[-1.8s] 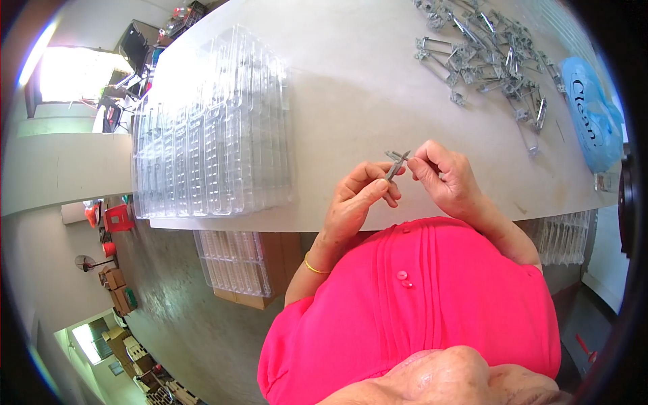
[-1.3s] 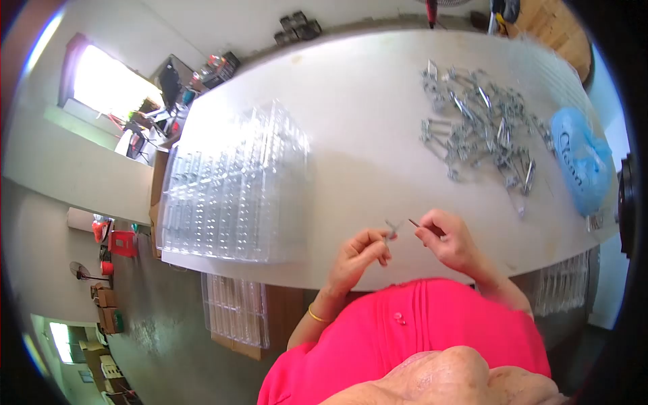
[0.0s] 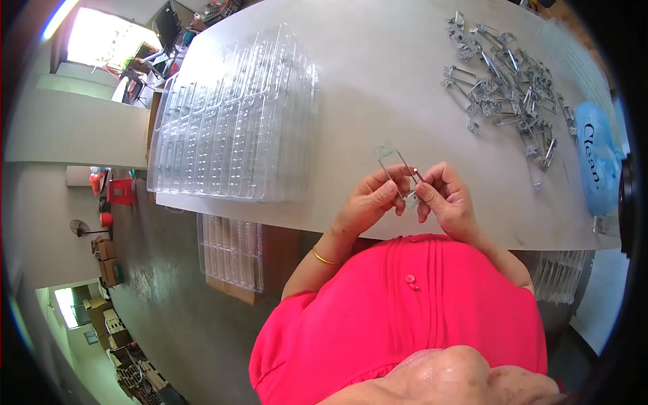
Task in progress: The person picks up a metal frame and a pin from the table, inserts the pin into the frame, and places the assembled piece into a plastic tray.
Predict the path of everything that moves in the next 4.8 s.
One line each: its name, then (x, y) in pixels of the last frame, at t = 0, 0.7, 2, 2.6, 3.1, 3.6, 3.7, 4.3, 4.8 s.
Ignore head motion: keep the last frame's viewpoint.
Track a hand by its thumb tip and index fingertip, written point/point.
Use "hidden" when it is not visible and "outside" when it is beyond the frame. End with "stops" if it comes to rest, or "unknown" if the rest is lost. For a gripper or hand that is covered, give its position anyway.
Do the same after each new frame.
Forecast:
metal frame with end plates: (397, 174) (400, 164) (377, 213) (165, 152) (175, 155) (179, 156) (179, 156) (173, 165) (184, 167)
thin metal pin: (418, 175) (436, 171) (452, 163) stops
left hand: (392, 180)/(411, 170) (395, 179)/(390, 160) (358, 231)/(358, 227) (167, 169)/(167, 168) (174, 162)/(176, 160) (183, 166)/(182, 163) (184, 166)/(183, 162) (157, 164)/(164, 158) (179, 165)/(183, 162)
right hand: (422, 186)/(426, 186) (438, 180)/(441, 183) (454, 168)/(458, 173) stops

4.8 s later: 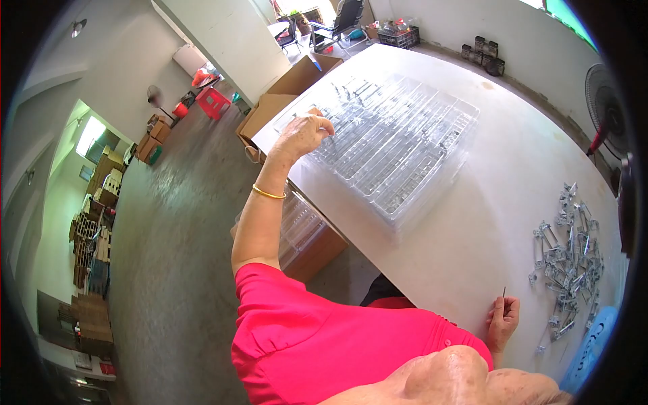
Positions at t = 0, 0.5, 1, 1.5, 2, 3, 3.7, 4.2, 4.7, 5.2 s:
thin metal pin: (504, 292) (504, 292) (505, 294) (525, 318) (521, 323) (521, 317) (515, 318) (513, 318) (515, 317) (519, 316)
metal frame with end plates: hidden hidden hidden hidden hidden hidden hidden hidden (540, 280) (514, 277)
left hand: (328, 133)/(331, 134) (327, 135)/(329, 135) (355, 152)/(359, 138) (442, 276)/(451, 264) (440, 277)/(447, 259) (444, 277)/(453, 262) (559, 268)/(571, 257) (556, 273)/(557, 269) (531, 281)/(528, 282) (513, 270)/(509, 276)
right hand: (502, 298)/(502, 304) (502, 298)/(501, 304) (503, 300)/(501, 305) (519, 319)/(522, 320) (520, 323)/(523, 322) (520, 323)/(523, 323) (514, 324)/(518, 321) (513, 320)/(516, 317) (515, 319)/(518, 315) (517, 318)/(522, 313)

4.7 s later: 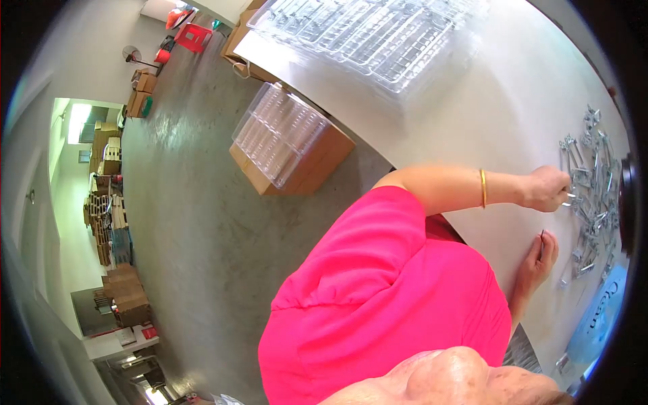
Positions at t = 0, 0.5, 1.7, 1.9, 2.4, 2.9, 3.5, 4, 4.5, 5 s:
thin metal pin: (542, 237) (545, 237) (552, 227) (551, 228) (553, 225) (555, 204) hidden hidden (548, 160) (541, 155)
metal frame with end plates: (570, 199) (542, 187) (527, 214) (528, 218) (523, 225) (539, 211) hidden hidden (531, 174) (517, 170)
clear plastic tray: (280, 135) (280, 135) (280, 135) (280, 135) (280, 135) (280, 135) (273, 137) (276, 136) (266, 131) (279, 132)
left hand: (560, 197)/(557, 198) (541, 178)/(537, 185) (537, 207)/(532, 211) (533, 213)/(528, 216) (514, 216)/(518, 196) (342, 175)/(348, 191) (310, 143)/(322, 147) (308, 143)/(316, 141) (283, 134)/(296, 133) (300, 148)/(316, 153)
right hand: (542, 239)/(545, 235) (544, 238)/(548, 234) (548, 228)/(548, 222) (547, 228)/(548, 222) (549, 225)/(549, 223) (553, 205)/(554, 202) (502, 133)/(502, 132) (504, 128)/(505, 128) (542, 163)/(542, 164) (537, 159)/(536, 159)

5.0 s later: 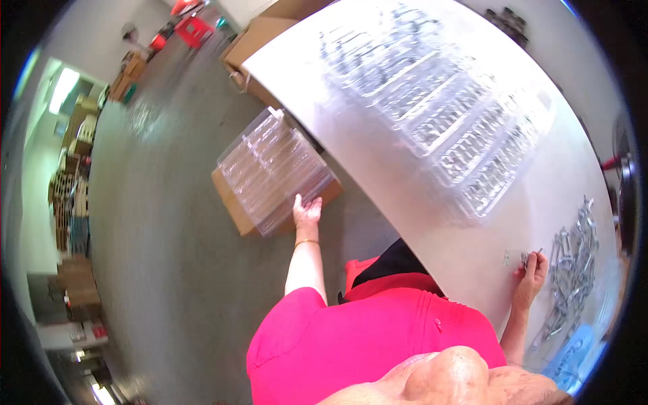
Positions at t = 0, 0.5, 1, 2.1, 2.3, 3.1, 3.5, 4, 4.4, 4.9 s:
thin metal pin: (540, 251) (536, 254) (551, 286) (559, 293) (556, 288) (554, 288) (550, 285) (549, 286) (547, 284) (556, 295)
metal frame with end plates: (516, 260) (523, 265) (528, 290) (533, 291) (536, 290) (535, 288) (534, 288) (535, 289) (536, 286) (538, 284)
clear plastic tray: (275, 169) (291, 183) stops
left hand: (296, 193)/(309, 198) (390, 267)/(388, 277) (536, 270)/(531, 276) (537, 278)/(531, 286) (539, 278)/(534, 287) (538, 276)/(532, 285) (537, 278)/(530, 286) (539, 275)/(533, 284) stops
right hand: (536, 254)/(534, 254) (533, 259)/(530, 259) (547, 290)/(547, 288) (557, 294)/(561, 292) (554, 289)/(558, 288) (551, 289)/(556, 288) (548, 287)/(552, 285) (547, 290)/(555, 283) (544, 287)/(550, 282) (553, 295)/(559, 295)

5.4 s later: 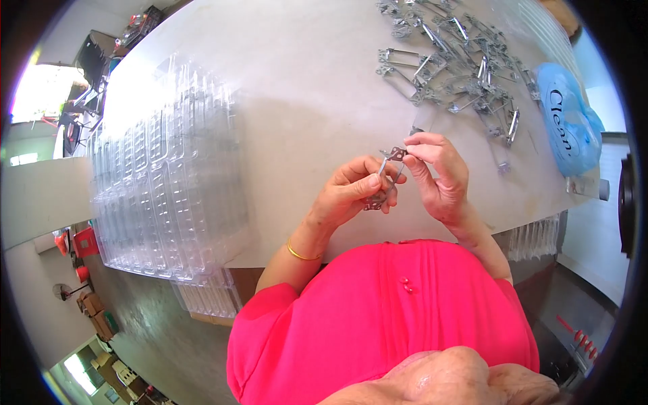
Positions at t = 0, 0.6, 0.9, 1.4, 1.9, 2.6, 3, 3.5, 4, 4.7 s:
thin metal pin: (407, 153) (414, 154) (417, 155) (422, 156) (423, 158) (412, 163) (404, 162) (400, 158) (411, 165) (407, 171)
metal frame with end plates: (386, 179) (384, 192) (384, 202) (374, 170) (391, 161) (386, 174) (380, 169) (386, 175) (400, 174) (407, 182)
left hand: (373, 175)/(379, 184) (366, 182)/(375, 183) (365, 197)/(374, 200) (365, 181)/(365, 189) (367, 177)/(384, 163) (374, 179)/(387, 142) (371, 173)/(391, 143) (378, 175)/(399, 164) (401, 191)/(407, 175) (401, 198)/(406, 170)
right hand: (412, 157)/(415, 150) (415, 171)/(409, 157) (412, 172)/(409, 165) (421, 167)/(422, 161) (424, 168)/(428, 162) (417, 172)/(417, 168) (410, 171)/(410, 169) (410, 166)/(412, 163) (417, 167)/(405, 159) (419, 181)/(415, 177)

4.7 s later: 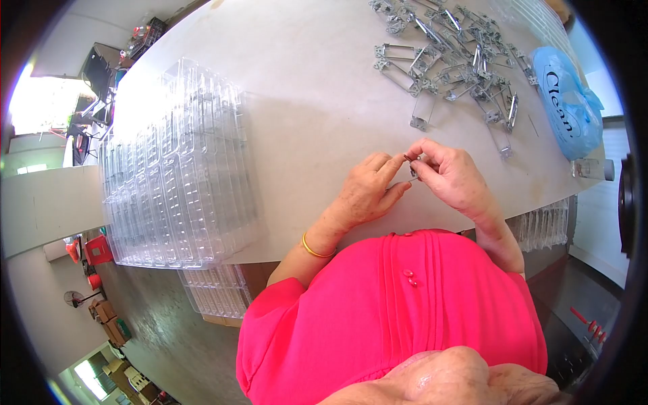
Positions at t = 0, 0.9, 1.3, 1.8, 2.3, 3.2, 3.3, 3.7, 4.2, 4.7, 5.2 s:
thin metal pin: (408, 157) (415, 136) (421, 148) (434, 124) (414, 141) (407, 152) (408, 153) (409, 157) (426, 139) (409, 140) (415, 156)
metal frame with end plates: (409, 168) (391, 156) (400, 172) (393, 168) (394, 172) (389, 166) (389, 166) (396, 172) (386, 165) (388, 165) (398, 174)
left hand: (405, 185)/(407, 156) (398, 175)/(385, 137) (379, 157)/(395, 160) (377, 154)/(389, 161) (380, 158)/(393, 160) (398, 177)/(390, 161) (399, 177)/(392, 161) (402, 182)/(399, 163) (375, 157)/(390, 142) (379, 163)/(390, 144) (405, 186)/(402, 169)
right hand: (420, 166)/(416, 162) (417, 144)/(416, 142) (425, 150)/(427, 143) (436, 136)/(436, 127) (425, 144)/(429, 134) (418, 157)/(418, 149) (419, 157)/(415, 148) (417, 158)/(417, 157) (433, 142)/(437, 133) (423, 147)/(430, 143) (426, 156)/(414, 148)

